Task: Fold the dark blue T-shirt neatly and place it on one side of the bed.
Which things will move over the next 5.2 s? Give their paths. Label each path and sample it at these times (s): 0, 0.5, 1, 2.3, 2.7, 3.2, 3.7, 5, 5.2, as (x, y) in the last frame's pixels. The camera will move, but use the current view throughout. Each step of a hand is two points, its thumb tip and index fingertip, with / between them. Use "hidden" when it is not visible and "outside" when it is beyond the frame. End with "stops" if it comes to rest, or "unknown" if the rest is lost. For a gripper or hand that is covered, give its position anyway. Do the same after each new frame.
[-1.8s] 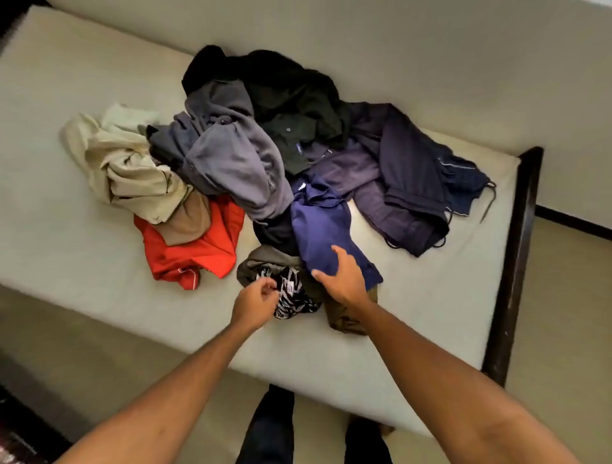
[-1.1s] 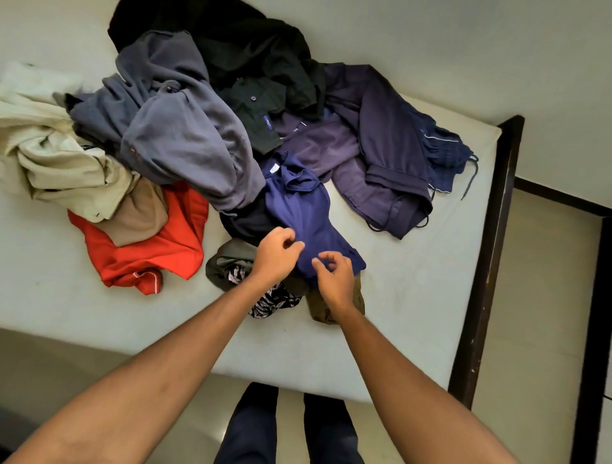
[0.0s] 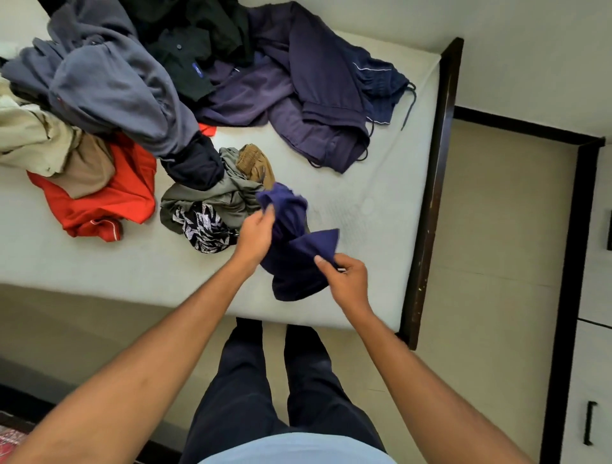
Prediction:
dark blue T-shirt: (293, 247) (304, 230) (283, 274) (339, 273) (334, 266) (334, 254) (312, 304) (284, 221) (287, 201)
left hand: (272, 209)/(280, 220) (296, 200)/(299, 223) (256, 247)/(274, 247) (289, 254)/(295, 263) (270, 253)/(268, 249) (232, 243)/(227, 251) (188, 328)/(182, 311) (199, 114)/(190, 102) (252, 155)/(231, 136)
right hand: (316, 260)/(329, 275) (319, 251)/(326, 212) (300, 262)/(321, 268) (397, 249)/(386, 236) (403, 235)/(380, 232) (453, 213)/(441, 201) (433, 307)/(423, 306) (405, 132)/(405, 132) (368, 146)/(376, 142)

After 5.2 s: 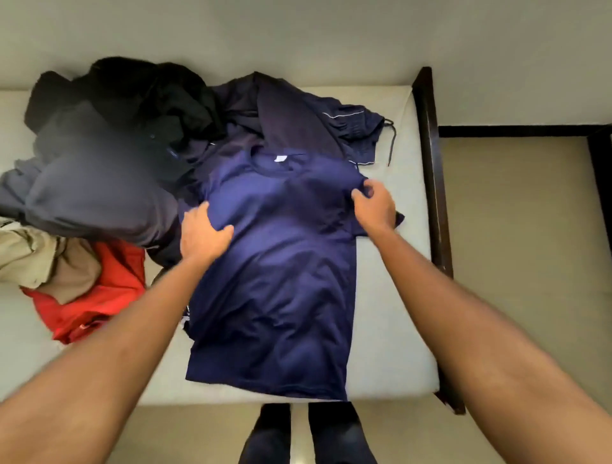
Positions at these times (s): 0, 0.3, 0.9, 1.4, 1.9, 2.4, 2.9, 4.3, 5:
dark blue T-shirt: (279, 268) (279, 269) (280, 263) (280, 267) (286, 248) (292, 244) (282, 267) (263, 270) (279, 276)
left hand: (233, 228)/(210, 212) (231, 304)/(221, 282) (219, 352)/(198, 346) (208, 344)/(198, 341) (360, 247)/(359, 227) (374, 222)/(376, 228) (257, 219)/(259, 215) (182, 208)/(181, 205) (259, 222)/(256, 217)
right hand: (355, 195)/(363, 188) (336, 322)/(350, 315) (330, 366)/(345, 356) (357, 355)/(367, 343) (387, 206)/(393, 212) (393, 193)/(397, 192) (327, 196)/(324, 196) (220, 178)/(213, 178) (317, 180)/(314, 170)

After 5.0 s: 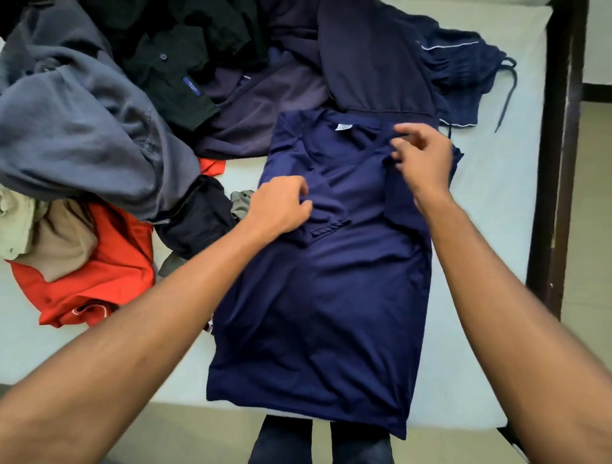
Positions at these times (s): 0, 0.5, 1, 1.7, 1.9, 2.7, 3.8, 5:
dark blue T-shirt: (330, 277) (327, 265) (323, 256) (277, 269) (279, 257) (295, 234) (290, 216) (302, 159)
left hand: (308, 200)/(303, 191) (405, 361)/(375, 352) (370, 404)/(372, 380) (208, 407)/(225, 398) (205, 393)/(219, 387) (234, 372)/(234, 371) (211, 307)/(243, 282) (258, 198)/(262, 201)
right hand: (399, 146)/(395, 130) (423, 177)/(431, 178) (435, 171)/(440, 167) (306, 107)/(309, 118) (269, 126)/(274, 124) (254, 381)/(265, 373) (315, 332)/(308, 311) (312, 233)/(309, 225)

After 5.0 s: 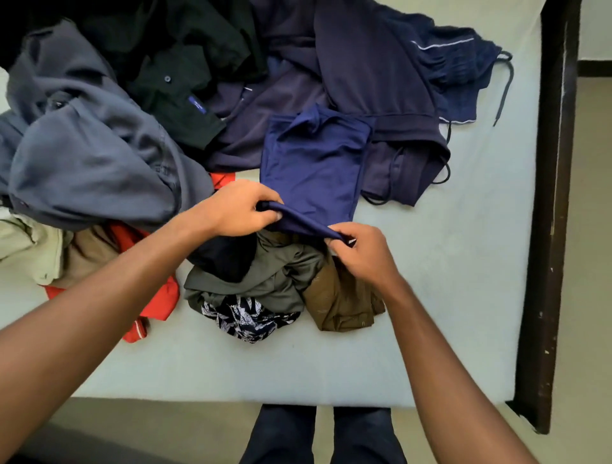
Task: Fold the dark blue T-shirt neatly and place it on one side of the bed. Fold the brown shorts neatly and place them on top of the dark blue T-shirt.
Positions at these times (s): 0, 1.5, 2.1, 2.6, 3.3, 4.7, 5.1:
dark blue T-shirt: (314, 174) (381, 204) (505, 336) (477, 348) stops
brown shorts: (339, 297) (339, 297) (339, 297) (339, 297) (339, 297) (269, 281) (240, 291)
green and black-and-white patterned clothing: (251, 292) (251, 292) (251, 292) (251, 292) (251, 292) (22, 286) (12, 320)
left hand: (276, 215)/(279, 217) (352, 203)/(349, 194) (485, 384)/(477, 359) (471, 363)/(464, 319) (321, 311)/(324, 306) (23, 271)/(24, 250) (160, 313)/(145, 274)
right hand: (327, 241)/(323, 234) (432, 194)/(419, 192) (551, 382)/(529, 357) (476, 341)/(490, 317) (417, 307)/(413, 304) (230, 270)/(256, 238) (239, 286)/(241, 280)

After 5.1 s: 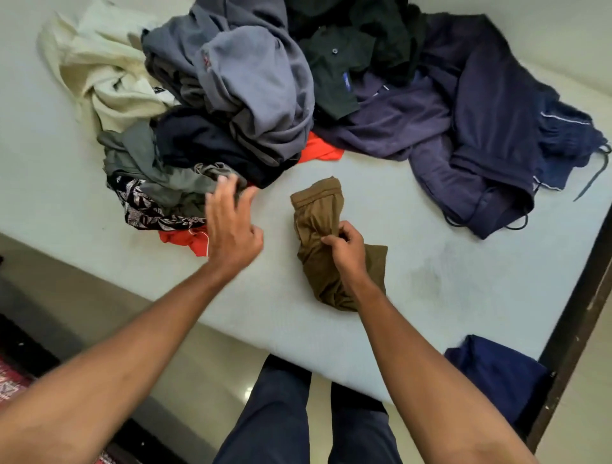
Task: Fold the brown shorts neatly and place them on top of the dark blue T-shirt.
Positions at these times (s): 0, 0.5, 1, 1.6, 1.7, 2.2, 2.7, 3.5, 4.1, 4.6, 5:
brown shorts: (327, 247) (354, 252) (382, 274) (447, 359) (449, 373) (392, 358) (367, 293) (373, 385) (439, 168) (351, 311) (343, 319)
left hand: (256, 237)/(260, 199) (355, 235)/(355, 209) (387, 275)/(376, 257) (303, 388)/(303, 358) (303, 411)/(299, 375) (266, 333)/(268, 321) (382, 301)/(381, 267) (352, 344)/(365, 285) (414, 118)/(418, 48) (310, 408)/(323, 399) (321, 346)/(323, 333)
right hand: (326, 242)/(329, 238) (370, 269)/(364, 251) (425, 248)/(411, 243) outside/(582, 318) outside/(608, 321) outside/(600, 324) (401, 339)/(408, 279) (539, 344)/(493, 297) outside (404, 412)/(398, 395) (385, 336)/(384, 320)

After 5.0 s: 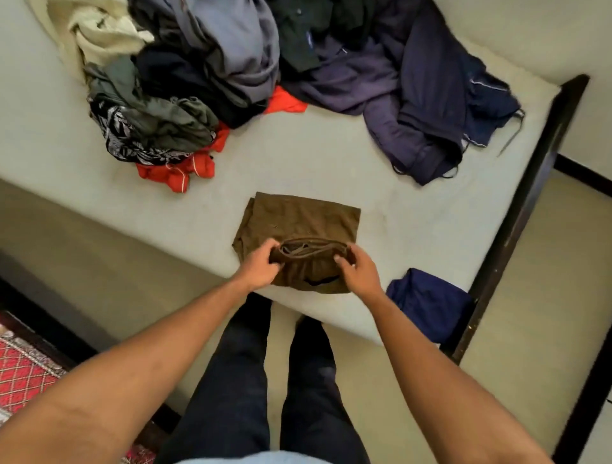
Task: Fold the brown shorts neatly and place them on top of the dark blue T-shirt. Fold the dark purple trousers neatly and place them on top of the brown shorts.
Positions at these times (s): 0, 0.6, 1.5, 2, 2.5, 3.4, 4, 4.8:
brown shorts: (301, 241) (301, 226) (303, 230) (313, 217) (472, 212) (466, 248) (460, 238) (460, 238)
dark purple trousers: (406, 91) (406, 91) (406, 91) (406, 91) (406, 91) (406, 91) (406, 91) (426, 35)
left hand: (280, 258)/(283, 248) (293, 264)/(302, 233) (264, 260)/(294, 239) (274, 230)/(290, 226) (430, 177)/(453, 180) (418, 263)/(424, 241) (390, 226)/(390, 209) (341, 174)/(339, 131)
right hand: (334, 251)/(336, 242) (314, 263)/(319, 235) (335, 277)/(327, 256) (358, 249)/(351, 238) (533, 220)/(523, 207) (464, 293)/(467, 280) (449, 250)/(450, 240) (406, 144)/(409, 134)

